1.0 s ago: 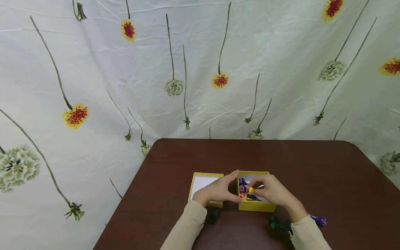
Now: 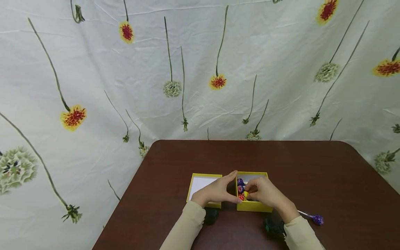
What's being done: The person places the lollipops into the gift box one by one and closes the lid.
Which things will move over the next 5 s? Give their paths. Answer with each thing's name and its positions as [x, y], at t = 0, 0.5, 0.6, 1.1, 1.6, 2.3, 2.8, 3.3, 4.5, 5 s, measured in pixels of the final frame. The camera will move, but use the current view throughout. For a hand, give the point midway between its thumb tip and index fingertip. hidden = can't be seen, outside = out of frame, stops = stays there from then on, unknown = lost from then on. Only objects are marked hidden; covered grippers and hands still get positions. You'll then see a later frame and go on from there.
purple lollipop: [318, 219] [318, 219] [318, 219] [318, 219] [318, 219] [317, 219] [316, 214] [313, 201] [287, 177] [270, 172]
right hand: [237, 195] [239, 193] [242, 189] [274, 187] [299, 203] [309, 219] [308, 214] [301, 200] [275, 175] [260, 173]

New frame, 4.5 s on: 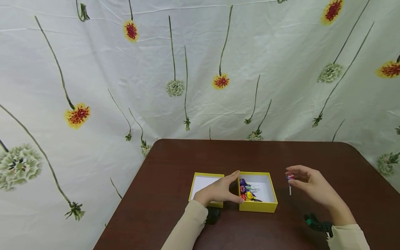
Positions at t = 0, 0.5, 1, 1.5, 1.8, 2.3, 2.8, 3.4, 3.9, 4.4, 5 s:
purple lollipop: [290, 177] [273, 172] [256, 173] [251, 177] [247, 180] [248, 181] [248, 181] [249, 182] [251, 182] stops
yellow box lid with white inside: [206, 186] [206, 186] [206, 186] [206, 186] [206, 186] [206, 186] [206, 186] [206, 186] [206, 186] [214, 191] [211, 190]
right hand: [278, 175] [262, 173] [247, 173] [241, 178] [241, 179] [242, 179] [242, 181] [242, 181] [224, 183] [209, 197] [211, 194]

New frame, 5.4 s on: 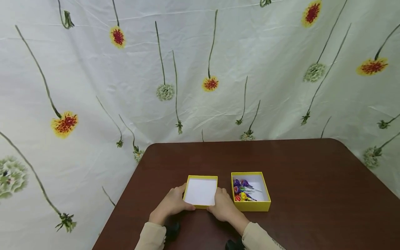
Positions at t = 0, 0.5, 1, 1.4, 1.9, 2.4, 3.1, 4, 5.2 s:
yellow box lid with white inside: [201, 192] [204, 180] [219, 156] [241, 164] [233, 213] [225, 211] [229, 201] [249, 201] [253, 180]
yellow gift box base: [251, 192] [251, 192] [251, 192] [251, 192] [251, 192] [250, 189] [251, 179] stops
left hand: [186, 196] [187, 183] [198, 158] [215, 163] [227, 159] [220, 160] [212, 173] [223, 193] [231, 179]
right hand: [204, 198] [202, 190] [228, 155] [243, 152] [225, 175] [215, 218] [226, 199] [260, 175] [257, 179]

